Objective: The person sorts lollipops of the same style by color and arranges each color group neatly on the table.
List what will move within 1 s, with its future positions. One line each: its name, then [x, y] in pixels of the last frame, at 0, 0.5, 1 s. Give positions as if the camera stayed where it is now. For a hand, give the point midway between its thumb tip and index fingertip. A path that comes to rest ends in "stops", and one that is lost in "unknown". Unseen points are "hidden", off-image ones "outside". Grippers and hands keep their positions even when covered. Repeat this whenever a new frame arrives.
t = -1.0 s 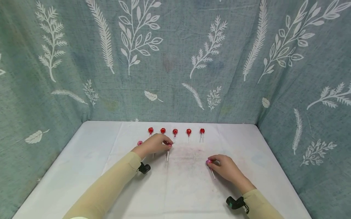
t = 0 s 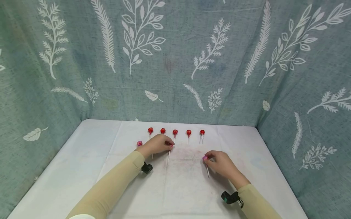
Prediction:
pink lollipop: [205, 159] [195, 151] [189, 147]
right hand: [197, 158] [187, 150] [182, 147]

